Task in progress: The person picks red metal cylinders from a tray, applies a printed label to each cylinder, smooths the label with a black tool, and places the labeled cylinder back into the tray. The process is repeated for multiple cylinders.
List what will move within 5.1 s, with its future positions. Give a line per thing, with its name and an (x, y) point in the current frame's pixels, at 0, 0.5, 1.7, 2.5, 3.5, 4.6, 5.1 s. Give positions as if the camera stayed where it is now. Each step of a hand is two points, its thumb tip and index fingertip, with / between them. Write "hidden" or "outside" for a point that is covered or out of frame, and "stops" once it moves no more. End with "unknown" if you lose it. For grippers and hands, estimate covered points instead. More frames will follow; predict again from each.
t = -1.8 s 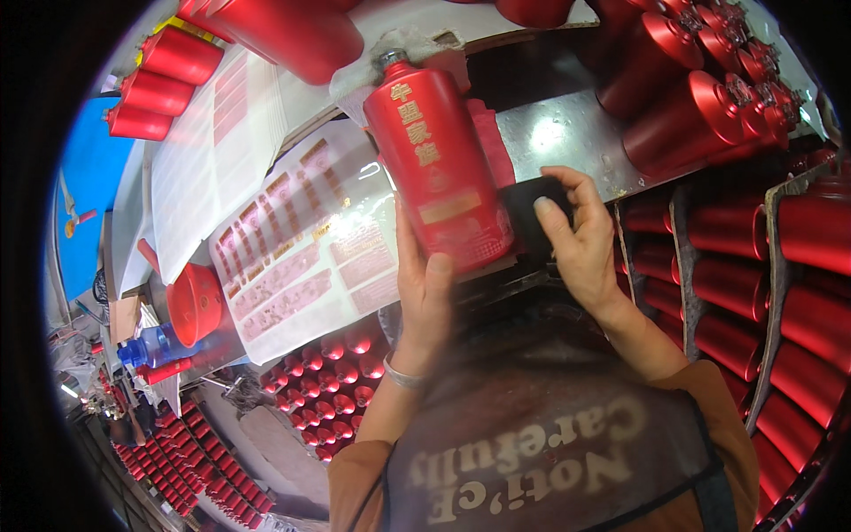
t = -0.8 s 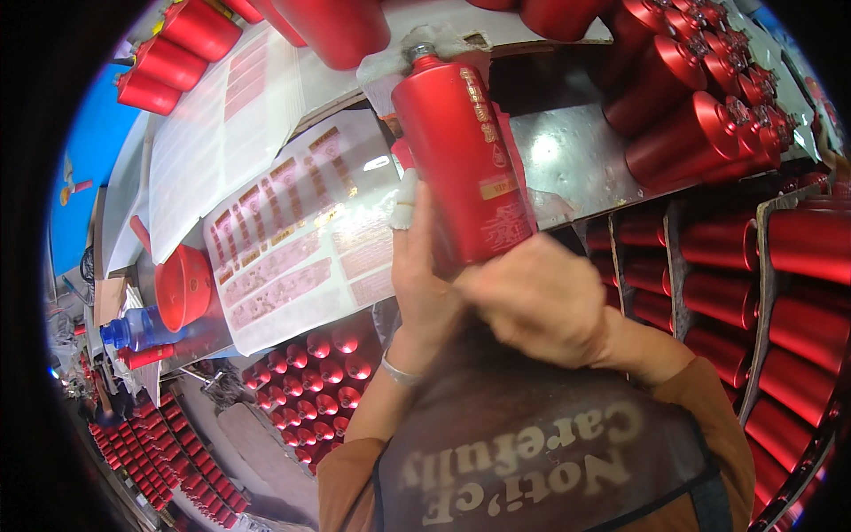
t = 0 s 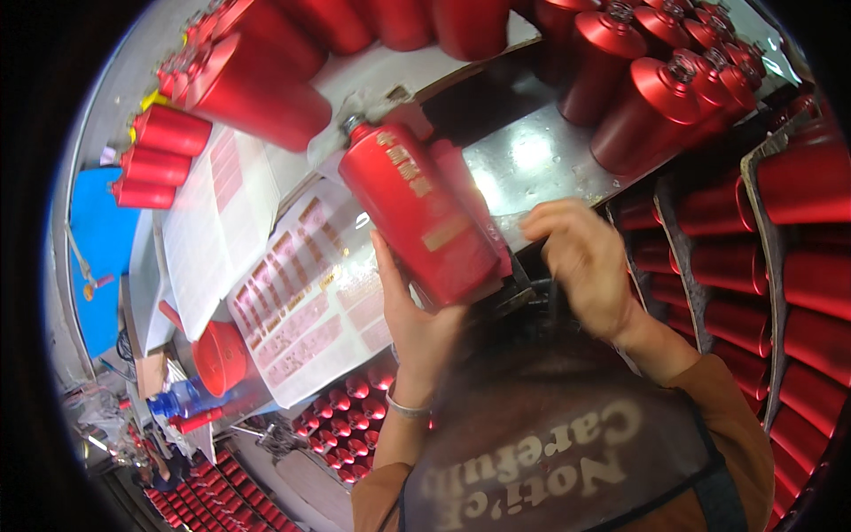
left hand: (475, 279)/(377, 228) (472, 275)/(408, 229) (456, 290)/(376, 244) (430, 249)/(370, 227) (366, 228)/(372, 191) (403, 260)/(377, 232) (421, 266)/(381, 235)
right hand: (532, 244)/(529, 200) (488, 301)/(487, 211) (454, 265)/(464, 194) (461, 250)/(463, 198) (468, 258)/(472, 207) stops

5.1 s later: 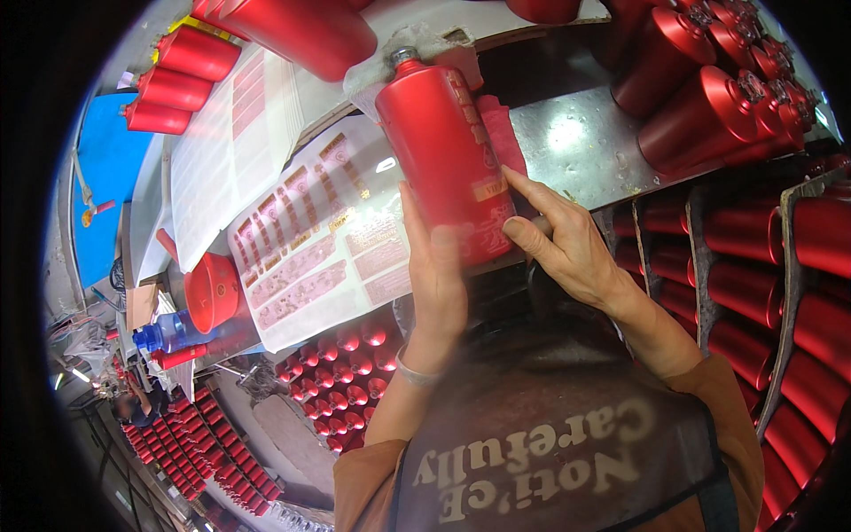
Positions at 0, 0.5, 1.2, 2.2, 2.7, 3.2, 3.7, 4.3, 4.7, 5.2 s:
black smoothing scraper: (524, 209) (576, 208) hidden (523, 231) (533, 227) (545, 230) (557, 204) (549, 214) (531, 230) (544, 202)
left hand: (451, 219)/(407, 181) (476, 213)/(394, 174) (495, 246)/(418, 172) (490, 247)/(404, 174) (484, 246)/(427, 164) (490, 249)/(408, 171) (482, 249)/(396, 177) (488, 247)/(417, 168) (487, 247)/(401, 185) (487, 247)/(420, 168)
right hand: (504, 223)/(508, 166) (592, 155)/(557, 162) (530, 291)/(512, 284) (538, 219)/(541, 191) (543, 212)/(550, 185) (549, 210)/(555, 183) (557, 191)/(562, 166) (551, 197)/(556, 165) (552, 200)/(556, 174) (548, 196)/(551, 174)

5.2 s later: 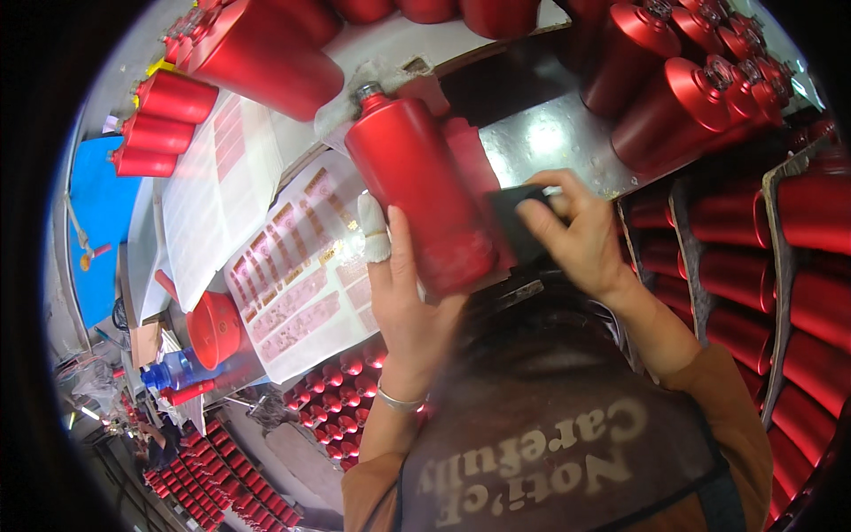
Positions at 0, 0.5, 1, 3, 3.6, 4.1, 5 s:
black smoothing scraper: (519, 221) (512, 246) (502, 248) (508, 185) (513, 219) (542, 216) (554, 215)
left hand: (468, 269)/(394, 202) (467, 274)/(374, 221) (453, 267)/(402, 218) (449, 278)/(371, 224) (460, 282)/(403, 219) (421, 325)/(394, 297) (336, 244)/(335, 225)
right hand: (521, 215)/(523, 191) (522, 217)/(519, 192) (507, 229)/(494, 189) (508, 207)/(503, 168) (494, 172)/(481, 166) (515, 154)/(496, 167) (531, 156)/(508, 169)

